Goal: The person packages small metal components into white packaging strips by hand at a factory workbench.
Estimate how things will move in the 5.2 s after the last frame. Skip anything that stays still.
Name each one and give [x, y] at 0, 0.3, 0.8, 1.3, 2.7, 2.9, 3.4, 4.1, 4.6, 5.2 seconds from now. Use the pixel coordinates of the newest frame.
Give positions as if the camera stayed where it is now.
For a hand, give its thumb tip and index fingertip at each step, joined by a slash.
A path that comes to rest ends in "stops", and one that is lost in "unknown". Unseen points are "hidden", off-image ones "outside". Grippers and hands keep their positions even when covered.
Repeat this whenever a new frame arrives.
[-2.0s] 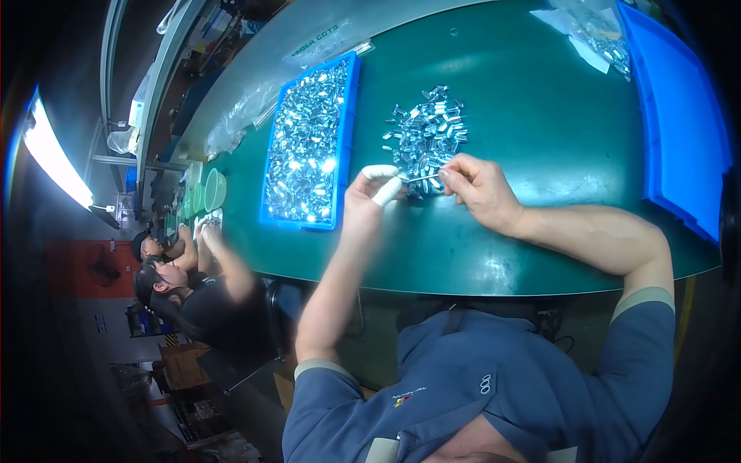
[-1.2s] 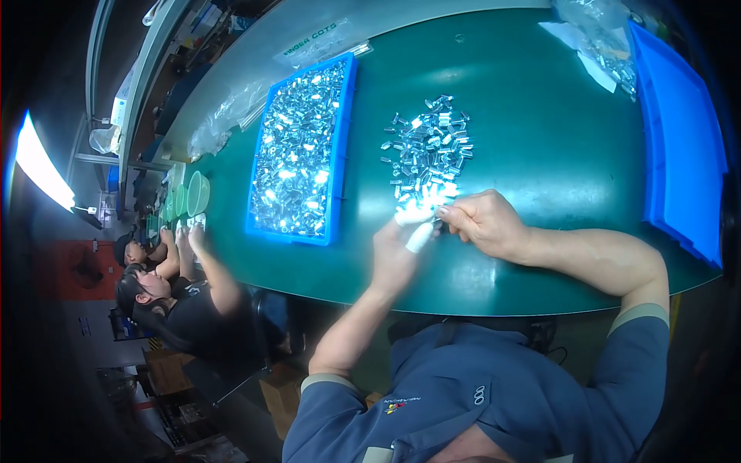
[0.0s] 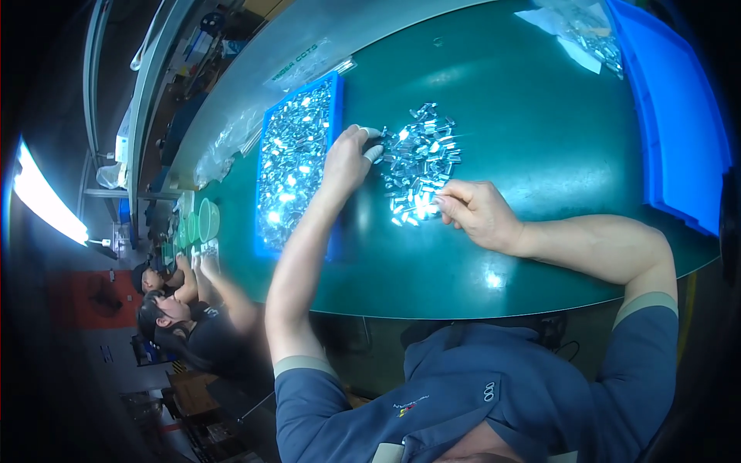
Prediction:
thin metal rod: [426, 206] [425, 200] [424, 195] [425, 199] [422, 201] [419, 197] [420, 199] [425, 193] [426, 190] [424, 200]
small shiny metal sleeve: hidden [379, 149] [404, 197] [410, 202] hidden hidden hidden hidden hidden hidden
small shiny metal sleeve: hidden hidden hidden hidden hidden hidden [371, 155] [413, 196] [410, 190] hidden
left hand: [375, 146]/[372, 134] [377, 155]/[372, 146] [400, 201]/[397, 188] [409, 208]/[402, 196] [382, 142]/[389, 125] [371, 149]/[370, 140] [364, 161]/[368, 149] [408, 204]/[409, 190] [400, 195]/[401, 183] [376, 145]/[381, 128]

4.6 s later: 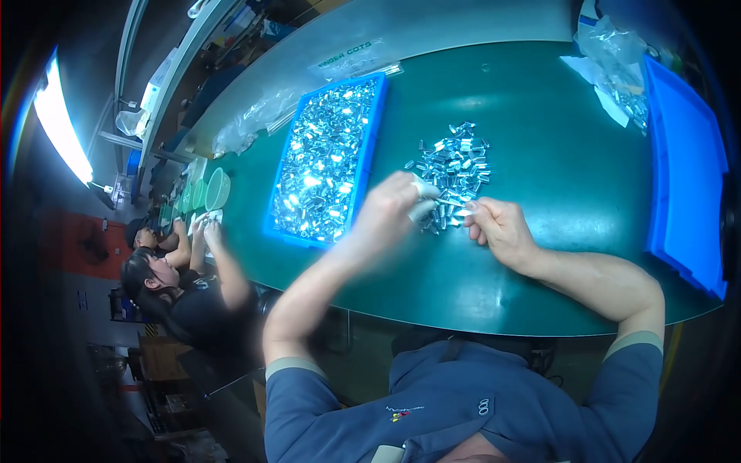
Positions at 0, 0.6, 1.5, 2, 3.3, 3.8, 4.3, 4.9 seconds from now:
thin metal rod: [452, 203] [448, 211] [449, 207] [452, 208] [453, 206] [451, 213] [448, 208] [451, 218]
small shiny metal sleeve: hidden hidden hidden hidden hidden hidden [423, 206] [436, 219]
left hand: [425, 202]/[430, 190] [408, 151]/[416, 136] [429, 214]/[432, 201] [428, 209]/[433, 199] [456, 153]/[455, 143] [449, 151]/[454, 142] [418, 211]/[416, 201] [432, 226]/[429, 215]

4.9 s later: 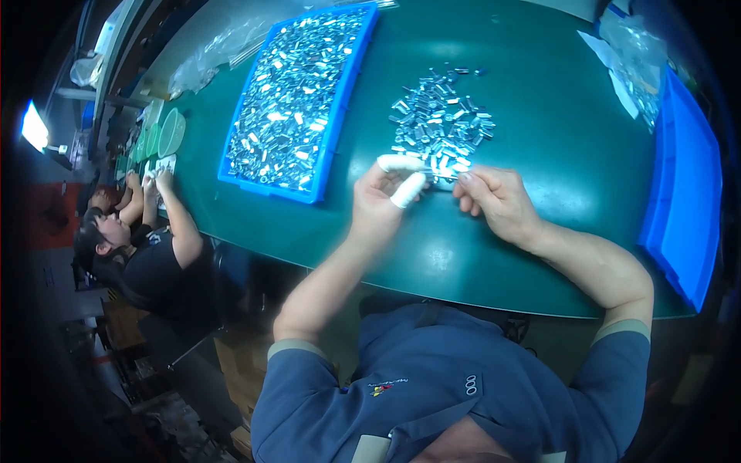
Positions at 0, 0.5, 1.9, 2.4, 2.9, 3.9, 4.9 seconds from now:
thin metal rod: [443, 172] [462, 189] [452, 194] [444, 181] [433, 184] [445, 162] [469, 166]
small shiny metal sleeve: [426, 171] [454, 191] [442, 197] hidden hidden hidden hidden
small shiny metal sleeve: hidden hidden hidden hidden hidden [411, 163] [463, 168]
left hand: [421, 179]/[419, 165] [453, 203]/[455, 181] [444, 203]/[441, 187] [293, 97]/[285, 88] [458, 77]/[459, 59] [403, 170]/[404, 159] [451, 169]/[451, 159]
right hand: [463, 177]/[459, 199] [474, 183]/[471, 203] [464, 185]/[468, 206] [463, 177]/[460, 192] [452, 182]/[456, 196] [465, 160]/[461, 172] [477, 158]/[472, 187]

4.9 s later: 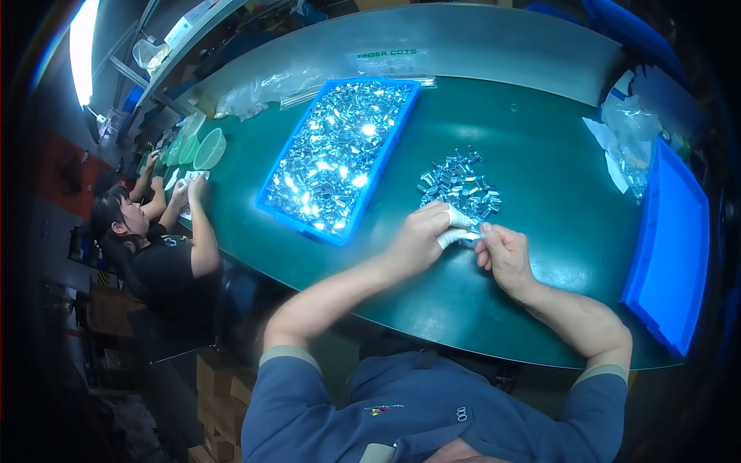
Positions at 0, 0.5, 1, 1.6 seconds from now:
thin metal rod: [477, 233] [463, 232] [467, 223] [461, 220]
left hand: [462, 233]/[464, 225] [347, 116]/[343, 107] [473, 164]/[478, 156] [442, 222]/[444, 208]
right hand: [484, 226]/[478, 251] [478, 228]/[472, 251] [472, 233]/[467, 252] [479, 224]/[472, 236]

